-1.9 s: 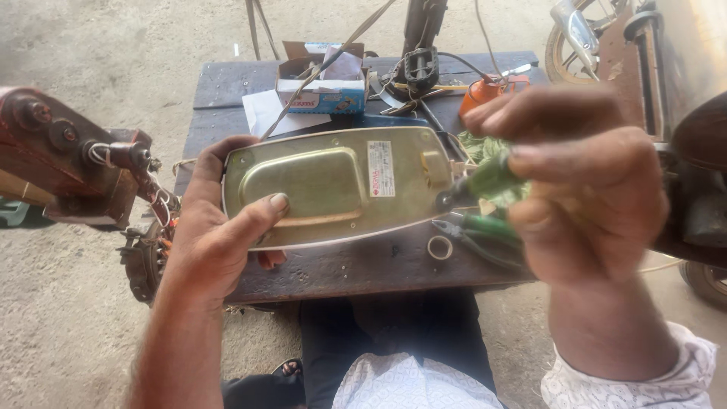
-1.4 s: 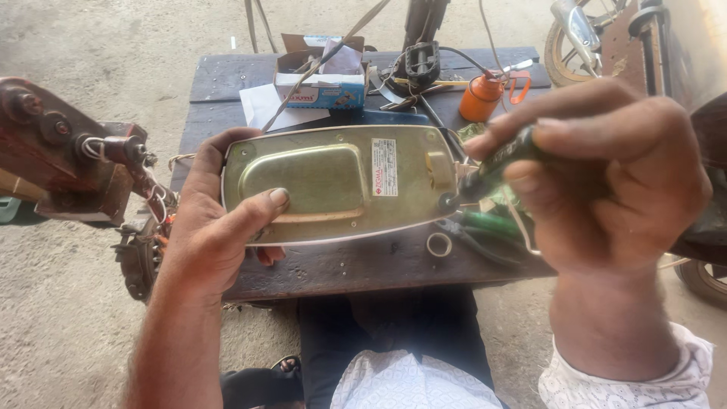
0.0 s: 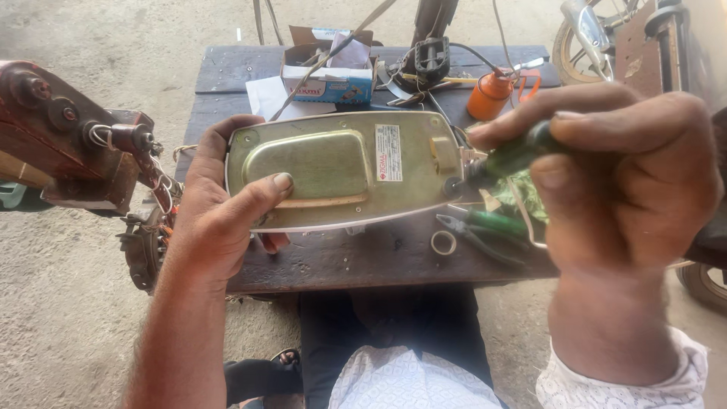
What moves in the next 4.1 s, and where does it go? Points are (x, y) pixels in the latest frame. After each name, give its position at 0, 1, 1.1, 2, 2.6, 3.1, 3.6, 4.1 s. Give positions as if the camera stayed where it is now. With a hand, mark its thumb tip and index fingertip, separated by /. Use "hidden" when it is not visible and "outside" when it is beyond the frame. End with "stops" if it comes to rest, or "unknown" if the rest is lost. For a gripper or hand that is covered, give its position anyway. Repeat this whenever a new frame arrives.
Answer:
green and black screwdriver: (508, 158) (493, 154) (495, 157) (492, 154) (489, 163) (499, 174) stops
left hand: (281, 186)/(257, 125) (278, 183)/(255, 124) (280, 182)/(255, 124) (268, 178)/(247, 123) (282, 188)/(253, 127) stops
right hand: (513, 169)/(561, 136) (511, 165)/(552, 119) (523, 152)/(548, 118) (524, 122)/(580, 97) (486, 161)/(533, 125) (504, 179)/(555, 151) (518, 171)/(573, 151) (517, 171)/(574, 156)

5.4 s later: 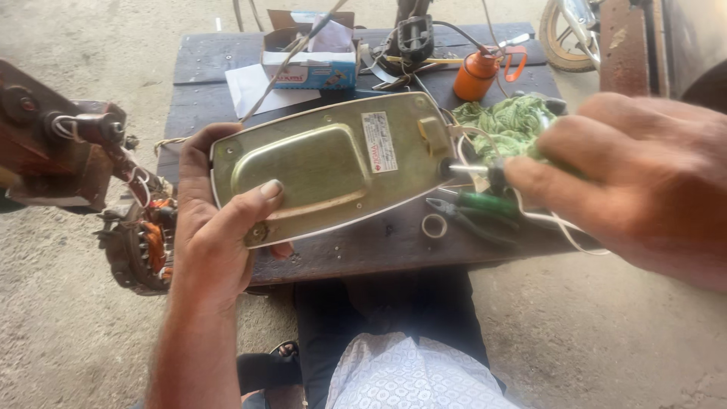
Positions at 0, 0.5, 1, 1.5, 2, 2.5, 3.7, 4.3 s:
appliance with brass-colored metal base plate: (332, 168) (342, 173) (352, 183) (351, 164) (359, 166) (364, 169) (354, 208) (357, 214)
green and black screwdriver: (505, 172) (501, 168) (499, 191) (547, 172) (295, 272) hidden (498, 145) (499, 155)
left hand: (271, 193)/(235, 126) (277, 198)/(245, 127) (285, 201)/(260, 127) (282, 189)/(249, 125) (287, 185)/(244, 122) (289, 195)/(251, 132) (285, 232)/(256, 159) (289, 240)/(261, 166)
right hand: (541, 201)/(519, 167) (544, 178)/(521, 147) (558, 176)/(553, 163) (525, 210)/(547, 201) (285, 272)/(286, 258) (260, 249)/(263, 230) (472, 161)/(478, 137) (471, 154)/(468, 139)

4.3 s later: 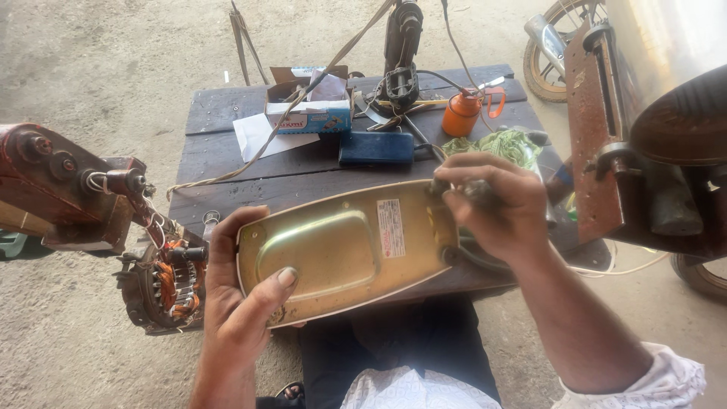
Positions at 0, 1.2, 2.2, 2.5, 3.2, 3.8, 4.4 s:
appliance with brass-colored metal base plate: (346, 250) (351, 252) (337, 241) (332, 214) stops
green and black screwdriver: (474, 191) (496, 200) (460, 182) (450, 166) (488, 162) (443, 151) (450, 141)
black rubber foot with screw: (438, 187) (443, 189) (425, 176) (415, 161) (419, 161) (415, 159) (413, 158)
left hand: (285, 276)/(259, 210) (298, 267)/(270, 212) (296, 256)/(256, 195) (391, 278)/(373, 161) (404, 263)/(418, 157) (399, 269)/(411, 157) (396, 269)/(411, 156)
right hand: (449, 190)/(444, 177) (455, 196)/(459, 188) (432, 188)/(434, 179) (429, 177)/(429, 164) (502, 167)/(507, 155) (461, 174)/(455, 145) (464, 146)/(464, 117)

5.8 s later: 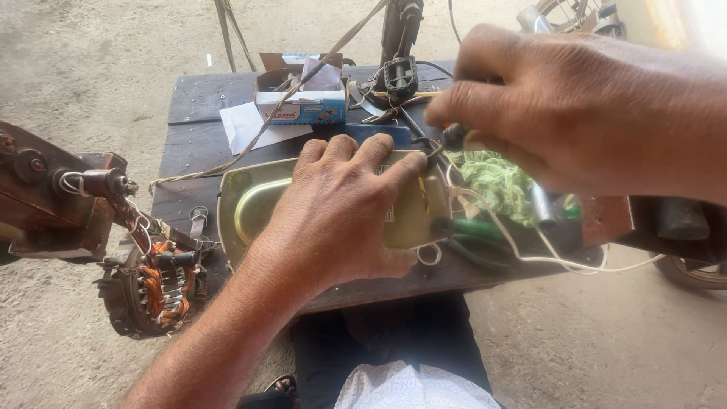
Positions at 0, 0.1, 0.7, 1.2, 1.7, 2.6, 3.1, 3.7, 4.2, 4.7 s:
green and black screwdriver: (454, 137) (450, 145) (438, 144) (449, 136) (444, 142) (447, 148) (442, 135) (434, 154) (448, 135) (454, 135)
black rubber foot with screw: (423, 150) (424, 150) (422, 148) (429, 146) (441, 145) (445, 154) (437, 152) stops
right hand: (481, 146)/(450, 110) (468, 147)/(454, 100) (474, 146)/(463, 108) (501, 148)/(437, 109) (480, 141)/(448, 105) (471, 157)/(449, 108) (469, 142)/(424, 98) (457, 140)/(447, 97) (452, 159)/(427, 122) (498, 148)/(474, 106)

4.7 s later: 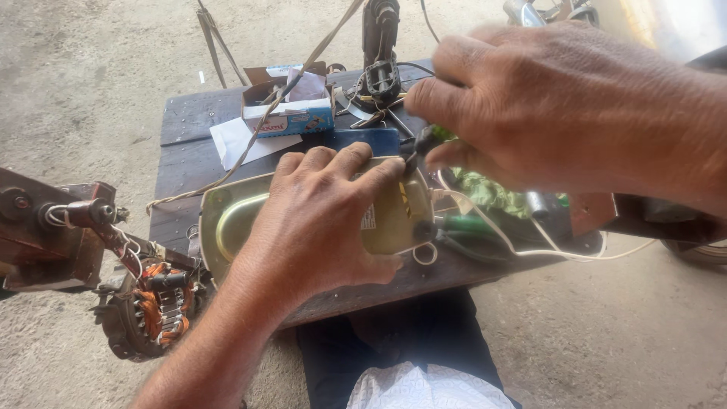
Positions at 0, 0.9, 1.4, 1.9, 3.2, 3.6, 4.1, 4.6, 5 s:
appliance with brass-colored metal base plate: (318, 222) (323, 229) (333, 243) (352, 237) (361, 232) (369, 238) (375, 239) (372, 238) (338, 217)
green and black screwdriver: (432, 137) (438, 160) (564, 121) (477, 277) (463, 282) (469, 291) (473, 298) (469, 302) (501, 301)
black rubber foot with screw: (409, 162) (410, 172) (411, 223) stops
black rubber foot with screw: hidden hidden (221, 311) (221, 311) hidden (240, 265) (267, 350) (265, 336) (251, 325)
left hand: (386, 267)/(401, 155) (392, 273)/(399, 157) (421, 273)/(410, 136) (437, 231)/(416, 113) (288, 236)/(285, 245) (258, 244)/(257, 236) (291, 344)/(277, 342) (282, 342)/(273, 332) (276, 324)/(266, 322)
right hand: (476, 146)/(449, 106) (463, 169)/(461, 133) (540, 217)/(543, 189) (429, 279)/(451, 236) (423, 264)/(445, 250) (430, 277)/(451, 258) (431, 283)/(452, 263) (429, 283)/(447, 264) (460, 290)/(460, 275)

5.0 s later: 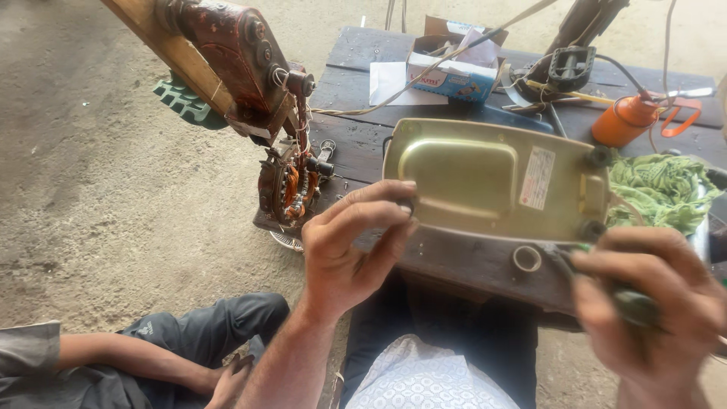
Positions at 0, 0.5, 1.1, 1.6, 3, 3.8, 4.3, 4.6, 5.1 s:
appliance with brass-colored metal base plate: (494, 181) (494, 181) (494, 181) (494, 181) (459, 185) (439, 200) (459, 193) (460, 192) (442, 207)
green and black screwdriver: (627, 303) (514, 229) (387, 191) (411, 186) (392, 169) (385, 180) (381, 187) (393, 179) hidden
black rubber foot with screw: (407, 207) (391, 202) (384, 196) (386, 193) (378, 194) (380, 200) (382, 195) (382, 194) (386, 202)
left hand: (412, 222)/(411, 214) (406, 216)/(395, 196) (400, 206)/(395, 190) (401, 204)/(393, 186) (405, 211)/(391, 179) (406, 213)/(387, 172) (412, 216)/(389, 163) (413, 216)/(388, 162) (410, 216)/(383, 159)
right hand: (583, 278)/(588, 265) (506, 262)/(526, 189) (397, 214)/(402, 189) (409, 203)/(398, 176) (399, 206)/(367, 148) (421, 200)/(414, 142) (420, 203)/(370, 161) (437, 204)/(373, 157) (423, 196)/(393, 151)

